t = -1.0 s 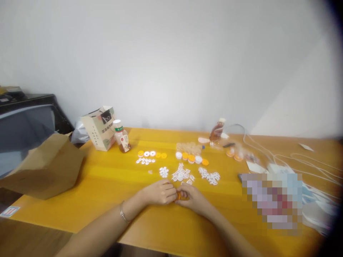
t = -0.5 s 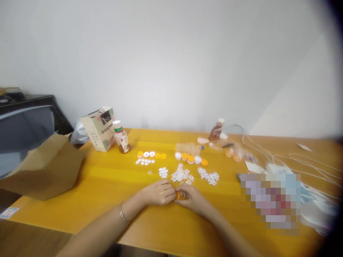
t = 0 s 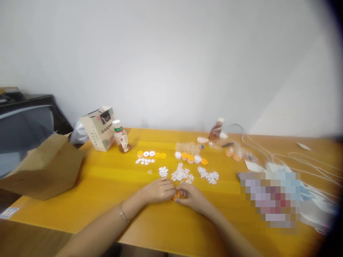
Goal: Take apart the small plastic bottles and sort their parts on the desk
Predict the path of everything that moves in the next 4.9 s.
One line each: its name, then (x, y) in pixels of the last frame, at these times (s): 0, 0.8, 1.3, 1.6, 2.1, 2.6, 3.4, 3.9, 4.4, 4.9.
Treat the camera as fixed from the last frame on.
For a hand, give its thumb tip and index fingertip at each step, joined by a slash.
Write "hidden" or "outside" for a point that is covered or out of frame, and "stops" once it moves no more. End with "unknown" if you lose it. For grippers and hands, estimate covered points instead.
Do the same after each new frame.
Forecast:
orange plastic disc: (176, 195) (176, 194) (176, 194) (176, 193) (178, 191) hidden hidden (158, 154) stops
left hand: (174, 194)/(173, 194) (153, 170)/(152, 171) (149, 172)/(150, 174) (158, 175)/(157, 177) (174, 194)/(175, 194) (159, 157)/(159, 158) (161, 158)/(161, 157) (177, 198)/(179, 197) (176, 197)/(177, 199) (158, 167)/(156, 168)
right hand: (177, 199)/(177, 197) (178, 200)/(176, 194) (178, 200)/(177, 193) (177, 199)/(177, 193) (179, 196)/(176, 189) (182, 182)/(181, 179) (184, 181)/(182, 180) (227, 155)/(226, 155) unknown

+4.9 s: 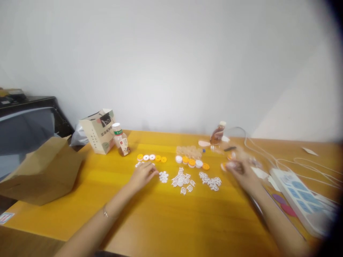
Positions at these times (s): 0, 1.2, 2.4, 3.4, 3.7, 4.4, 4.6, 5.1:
clear plastic bottle dome: hidden (177, 205) (176, 204) (175, 205) (174, 204) (178, 198) (191, 160) (180, 150)
left hand: (158, 172)/(156, 173) (177, 218)/(173, 205) (175, 213)/(172, 204) stops

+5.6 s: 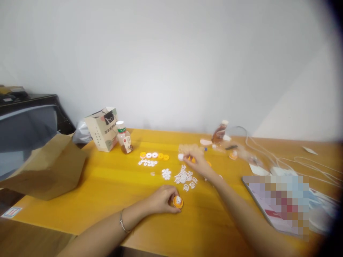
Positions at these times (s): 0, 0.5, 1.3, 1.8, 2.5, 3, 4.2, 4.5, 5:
white plastic valve frame: (178, 200) (178, 201) (179, 200) (189, 186) (184, 179) (180, 181) (181, 180) (182, 182) (190, 174)
left hand: (179, 211)/(177, 200) (179, 209)/(175, 201) (180, 208)/(175, 201) (183, 211)/(176, 198) (183, 185)/(186, 178) (181, 184)/(183, 179) (180, 183)/(180, 178) (180, 187)/(182, 180) (176, 183)/(178, 175)
right hand: (185, 160)/(184, 160) (178, 202)/(178, 204) (181, 200)/(178, 202) (187, 189)/(186, 192) (186, 181)/(184, 184) (184, 181)/(181, 181) (185, 180)/(183, 181) (183, 180)/(184, 184) (192, 171)/(191, 173)

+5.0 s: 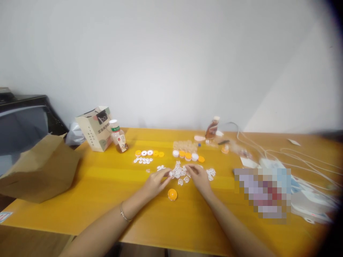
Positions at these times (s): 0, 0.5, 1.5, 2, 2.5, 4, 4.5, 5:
left hand: (170, 178)/(172, 170) (171, 176)/(175, 168) (173, 176)/(176, 180) (174, 175)/(175, 181) (169, 171)/(170, 177) (172, 194)/(174, 186) (171, 204)/(172, 192) (171, 203)/(172, 192)
right hand: (186, 166)/(185, 167) (182, 168)/(180, 167) (178, 175)/(175, 178) (176, 175)/(175, 176) (187, 166)/(185, 168) (207, 165)/(205, 165) (210, 169)/(210, 171) (172, 201)/(175, 192)

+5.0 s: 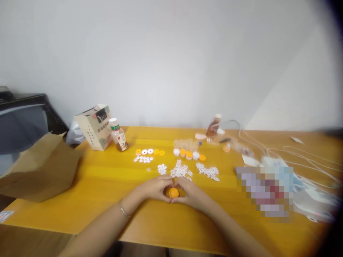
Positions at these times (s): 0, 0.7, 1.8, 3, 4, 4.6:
small bottle's orange base: (174, 193) (197, 163) hidden hidden hidden hidden
left hand: (172, 202)/(173, 191) (172, 202)/(175, 192) (172, 202)/(176, 192) (173, 190)/(174, 189) (174, 190)/(176, 190) (177, 195)/(176, 195)
right hand: (173, 200)/(176, 191) (195, 166)/(196, 160) (183, 184)/(184, 178) (178, 198)/(175, 193) (177, 197)/(175, 193) (178, 196)/(178, 195)

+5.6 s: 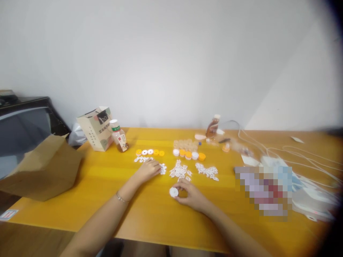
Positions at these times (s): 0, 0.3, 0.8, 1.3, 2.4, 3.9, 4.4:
white plastic disc: (174, 192) (174, 192) (175, 193) (176, 192) (174, 192) (162, 151) (162, 152)
left hand: (161, 169)/(158, 170) (165, 174)/(165, 174) (173, 190)/(173, 190) (172, 191)/(173, 191) (146, 168)/(146, 170) (160, 152)/(160, 154) (178, 197)/(179, 192)
right hand: (176, 196)/(173, 191) (176, 196)/(173, 191) (177, 196)/(174, 192) (176, 195)/(174, 192) (177, 195)/(175, 190) (190, 171)/(188, 170) unknown

